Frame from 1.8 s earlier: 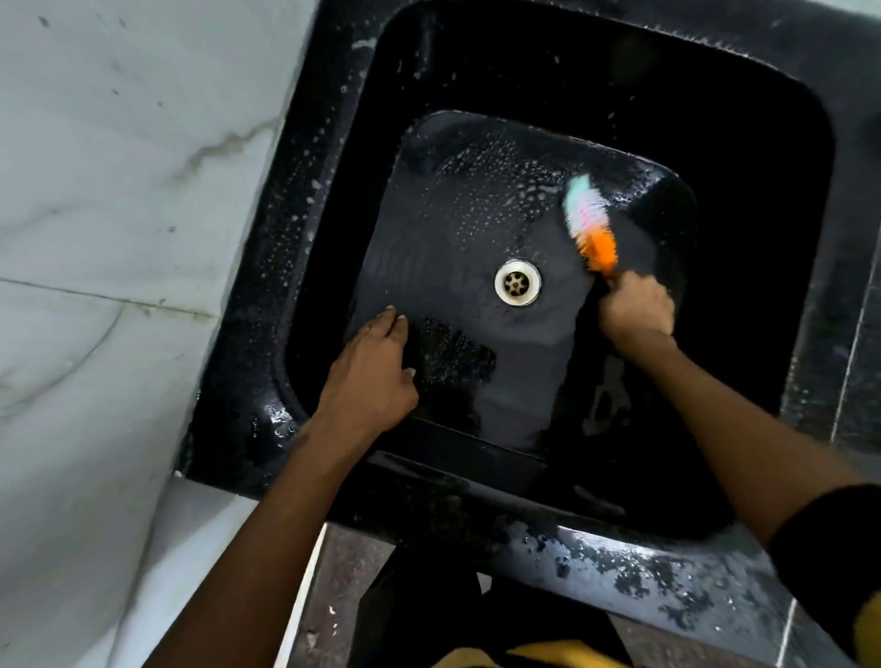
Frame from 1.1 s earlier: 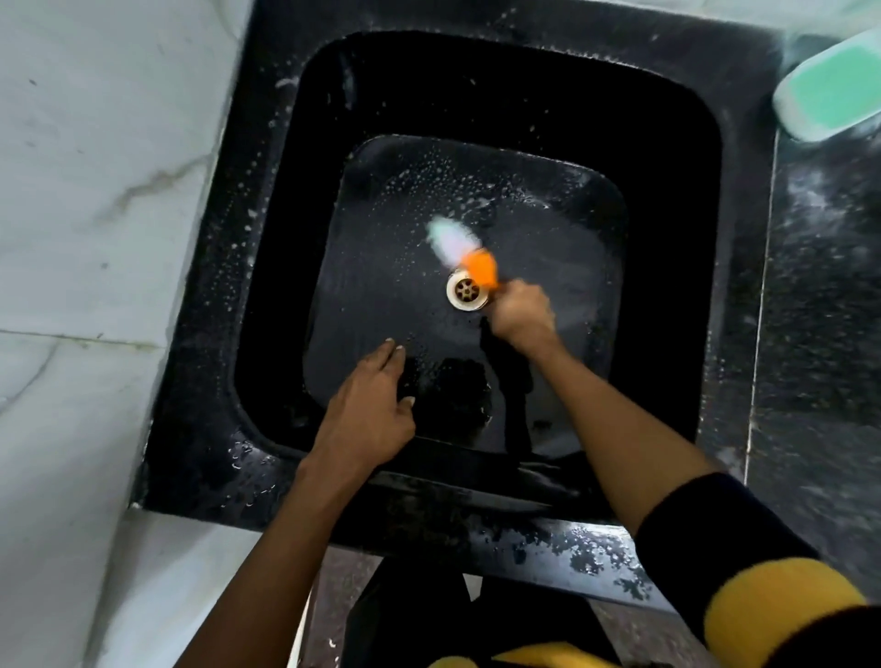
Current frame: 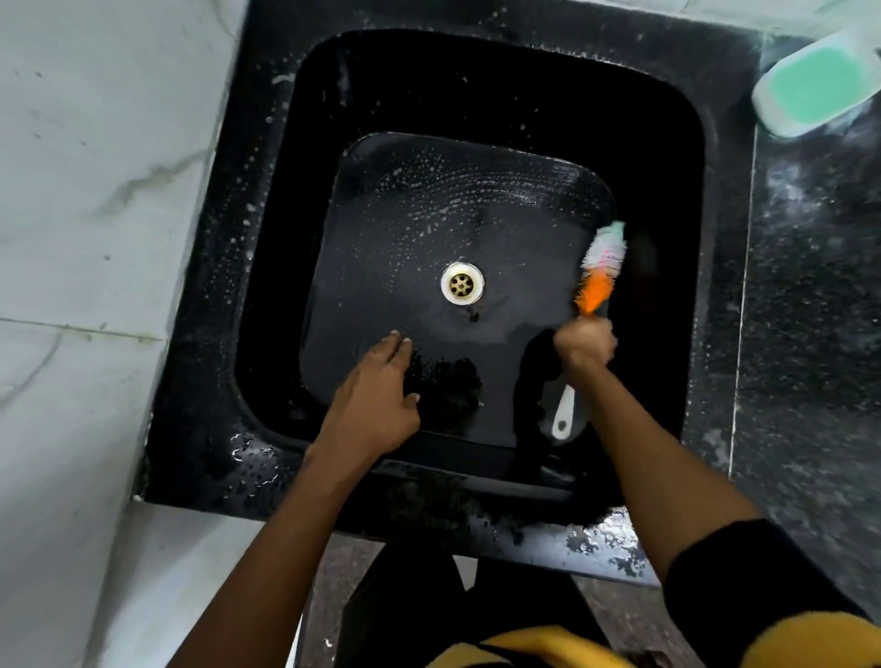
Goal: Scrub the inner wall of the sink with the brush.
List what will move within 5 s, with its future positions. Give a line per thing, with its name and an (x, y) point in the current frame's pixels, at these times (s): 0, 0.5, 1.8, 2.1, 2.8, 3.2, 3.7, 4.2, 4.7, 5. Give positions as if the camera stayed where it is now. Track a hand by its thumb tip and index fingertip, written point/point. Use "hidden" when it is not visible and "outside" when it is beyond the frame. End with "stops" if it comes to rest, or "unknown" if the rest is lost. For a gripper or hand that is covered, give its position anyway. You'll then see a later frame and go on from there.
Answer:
orange and white bottle brush: (595, 293) (525, 280) hidden (549, 370) (505, 372) (520, 264) (573, 278) (535, 320) (496, 311) (546, 268)
right hand: (571, 330)/(579, 334) (560, 299)/(563, 295) unknown

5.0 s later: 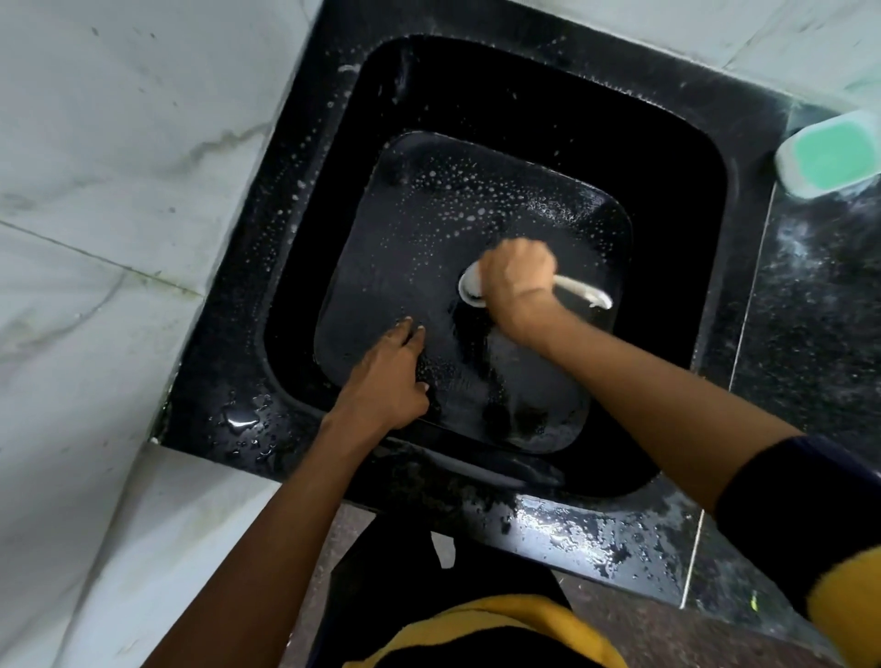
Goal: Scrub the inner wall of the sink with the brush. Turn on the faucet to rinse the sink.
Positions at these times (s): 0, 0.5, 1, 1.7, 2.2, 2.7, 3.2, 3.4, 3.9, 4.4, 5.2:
orange and white bottle brush: (564, 284) (513, 286) (518, 272) (520, 299) (499, 317) (516, 332) (521, 370) (509, 336) (501, 326) (531, 323) (593, 297)
left hand: (427, 380)/(417, 316) (424, 381)/(415, 317) (427, 382)/(416, 316) (425, 381)/(416, 317) (425, 385)/(417, 321) (425, 386)/(417, 323) (427, 392)/(422, 343) (445, 366)/(427, 316) (530, 366)/(524, 369) (563, 361)/(560, 369) (631, 343)/(625, 345)
right hand: (508, 259)/(507, 269) (538, 276)/(536, 278) (455, 308)/(464, 309) (545, 302)/(553, 294) (518, 331)/(529, 324) (534, 353)/(538, 352) (539, 388)/(550, 388) (520, 364)/(520, 387) (522, 385)/(505, 382) (568, 416)/(570, 406) (652, 398)/(650, 418)

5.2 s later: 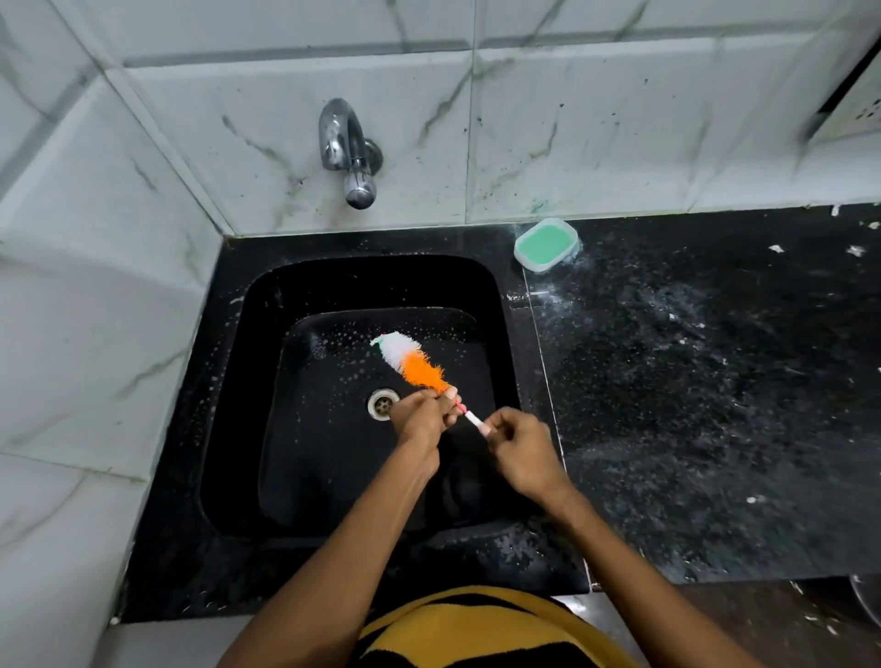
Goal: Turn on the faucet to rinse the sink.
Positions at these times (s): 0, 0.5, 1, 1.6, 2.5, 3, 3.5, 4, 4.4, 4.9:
orange and white bottle brush: (428, 376) (538, 330) (553, 331) (564, 333) (562, 335) (562, 335) (562, 335) (562, 335) (562, 335) (555, 318)
left hand: (456, 395)/(452, 398) (528, 400)/(528, 390) (536, 422)/(522, 387) (523, 430)/(510, 396) (355, 510)/(337, 458) (344, 519)/(334, 470) (352, 443)/(347, 406) (422, 378)/(405, 342) (432, 356)/(423, 332) (454, 376)/(450, 354)
right hand: (484, 426)/(487, 440) (563, 390)/(557, 397) (577, 393)/(575, 392) (554, 409)/(586, 372) (356, 519)/(375, 525) (349, 530)/(362, 535) (370, 427)/(369, 431) (447, 337)/(442, 331) (498, 322)/(506, 305) (525, 346)/(563, 323)

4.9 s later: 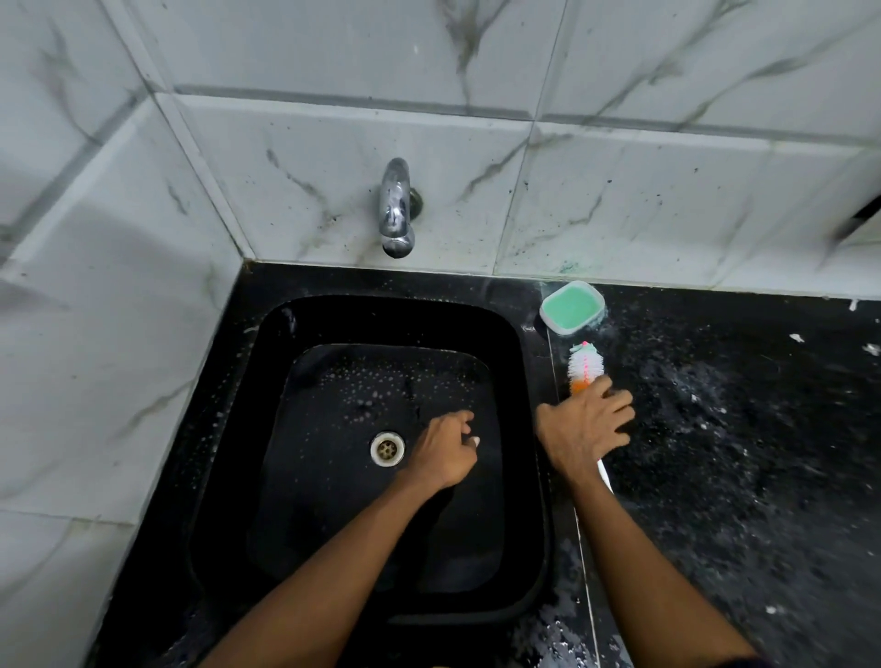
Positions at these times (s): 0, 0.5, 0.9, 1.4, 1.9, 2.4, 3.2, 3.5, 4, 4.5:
orange and white bottle brush: (581, 387) (496, 370) (497, 381) (455, 381) (477, 416) (430, 438) (399, 485) (412, 472) (415, 477) (389, 418)
left hand: (473, 438)/(469, 411) (490, 444)/(497, 444) (469, 433)/(467, 453) (425, 431)/(432, 448) (462, 485)/(472, 456) (404, 523)/(404, 512) (370, 540)/(372, 529) (364, 538)/(367, 530) (370, 539)/(375, 530) (394, 475)/(405, 487)
right hand: (551, 417)/(593, 397) (492, 387)/(509, 374) (485, 403)/(484, 395) (444, 407)/(438, 404) (468, 437)/(465, 443) (454, 450)/(460, 450) (421, 489)/(423, 491) (435, 480)/(436, 481) (430, 479)/(435, 476) (380, 462)/(370, 466)

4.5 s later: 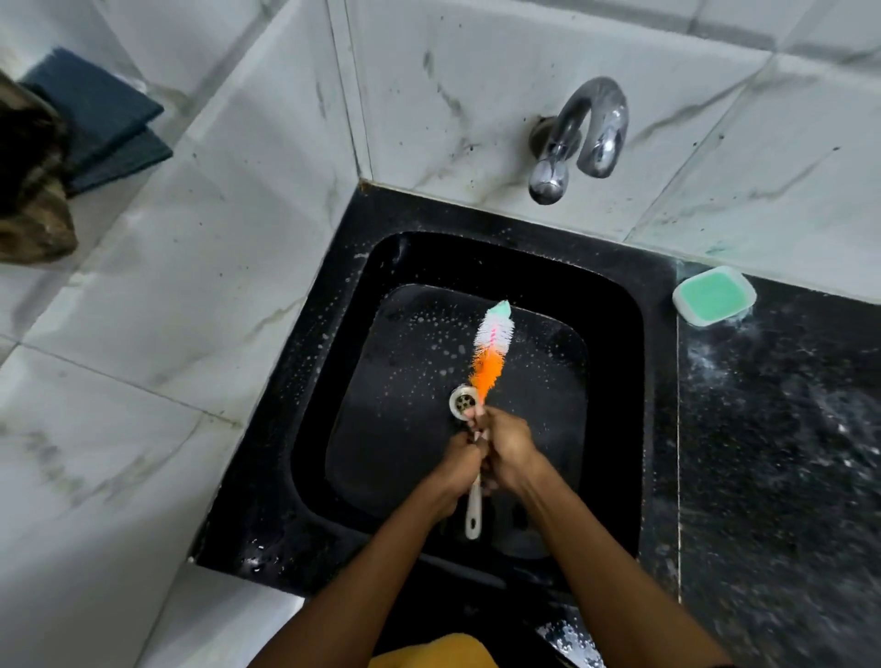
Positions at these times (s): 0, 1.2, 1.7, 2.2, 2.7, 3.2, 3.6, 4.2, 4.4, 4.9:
orange and white bottle brush: (486, 375) (477, 340) (431, 367) (423, 368) (424, 366) (421, 373) (422, 374) (421, 373) (415, 375) (423, 372)
left hand: (488, 435)/(498, 449) (455, 374)/(462, 398) (414, 409)/(418, 439) (412, 414)/(425, 432) (413, 417)/(425, 428) (410, 414)/(420, 433) (410, 416)/(422, 433) (410, 412)/(422, 432) (406, 413)/(418, 432) (413, 412)/(425, 430)
right hand: (474, 418)/(465, 420) (540, 165)/(535, 171) (515, 214)/(507, 228) (527, 285)/(528, 279) (516, 225)/(497, 220) (528, 259)/(502, 250) (477, 246)/(458, 238) (413, 242)/(389, 250) (453, 264)/(435, 260) (478, 255)/(454, 249)

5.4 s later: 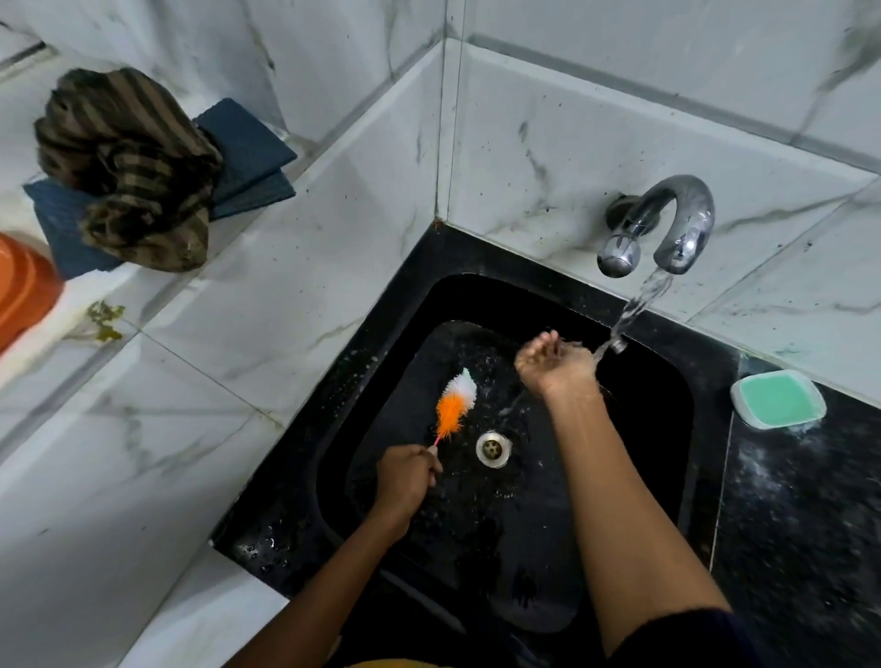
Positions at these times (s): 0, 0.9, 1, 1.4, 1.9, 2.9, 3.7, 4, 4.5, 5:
orange and white bottle brush: (449, 416) (442, 418) (441, 417) (443, 419) (437, 421) (436, 358) (425, 330) (422, 346) (416, 359) (416, 359)
left hand: (431, 451)/(437, 477) (421, 453)/(429, 477) (420, 450)/(427, 476) (422, 454)/(428, 479) (415, 453)/(421, 482) (398, 372)/(391, 391) (387, 338)/(385, 357) (390, 353)/(387, 374) (384, 365)/(378, 388) (383, 364)/(378, 388)
right hand: (555, 347)/(552, 333) (406, 332)/(381, 339) (409, 335)/(384, 341) (563, 365)/(572, 362) (434, 302)/(407, 307) (422, 419)/(397, 418) (467, 401)/(443, 398) (403, 471)/(382, 473) (544, 376)/(549, 373) (447, 442)/(428, 440)

